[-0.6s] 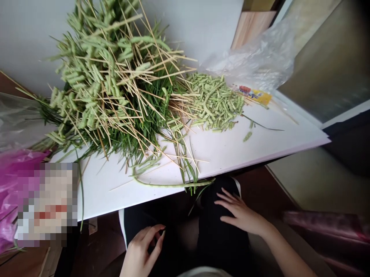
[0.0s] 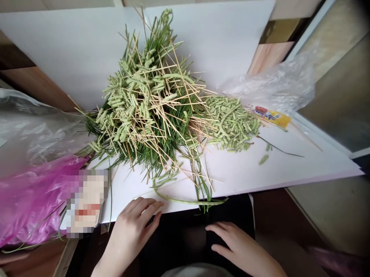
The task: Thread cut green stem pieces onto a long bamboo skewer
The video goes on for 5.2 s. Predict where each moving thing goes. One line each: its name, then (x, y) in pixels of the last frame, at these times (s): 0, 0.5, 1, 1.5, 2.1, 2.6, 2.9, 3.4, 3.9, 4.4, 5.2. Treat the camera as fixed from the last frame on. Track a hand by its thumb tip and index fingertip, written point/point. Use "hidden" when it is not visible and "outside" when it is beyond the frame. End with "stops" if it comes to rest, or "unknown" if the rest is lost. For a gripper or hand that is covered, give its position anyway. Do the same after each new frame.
long green bean stem: (184, 202) (184, 205) (188, 165) (184, 117) (186, 178) (208, 144) (192, 164) (186, 168) (182, 167) (183, 172) (191, 164)
left hand: (158, 212)/(163, 206) (160, 200)/(164, 199) (167, 152)/(164, 153) (163, 110)/(157, 119) (186, 179)/(182, 196) (162, 184)/(163, 186) (170, 175)/(172, 165) (182, 170)/(181, 168) (181, 168)/(175, 167) (180, 173)/(174, 181) (170, 175)/(169, 162)
right hand: (214, 247)/(206, 232) (198, 260)/(187, 249) (170, 157)/(176, 164) (168, 110)/(172, 123) (190, 172)/(190, 173) (208, 146)/(208, 147) (187, 171)/(175, 155) (183, 172)/(176, 163) (181, 166)/(186, 171) (183, 169)/(186, 173) (189, 165)/(177, 151)

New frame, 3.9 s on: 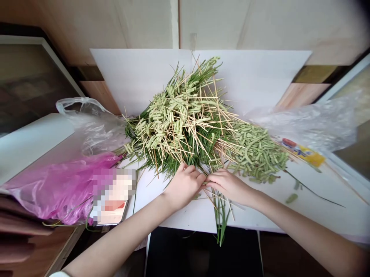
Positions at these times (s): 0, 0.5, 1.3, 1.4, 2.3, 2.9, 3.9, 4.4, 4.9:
long green bean stem: (205, 183) (206, 189) (217, 183) (207, 183) (206, 184) (212, 212) (210, 186) (209, 187) (211, 192)
left hand: (207, 185)/(201, 183) (206, 189)/(199, 196) (197, 189)/(197, 176) (206, 195)/(205, 179) (206, 185)/(200, 186) (216, 213)/(205, 226) (215, 193)/(209, 183) (203, 189)/(207, 186) (212, 193)/(204, 194)
right hand: (206, 183)/(209, 188) (208, 186)/(210, 190) (216, 184)/(206, 168) (208, 186)/(197, 166) (207, 185)/(212, 193) (216, 205)/(214, 204) (206, 190)/(199, 166) (214, 188)/(212, 187) (211, 192)/(212, 197)

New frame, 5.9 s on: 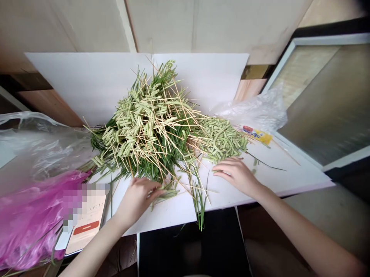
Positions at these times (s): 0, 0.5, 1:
right hand: (215, 172)/(214, 172) (194, 195)/(188, 181) outside

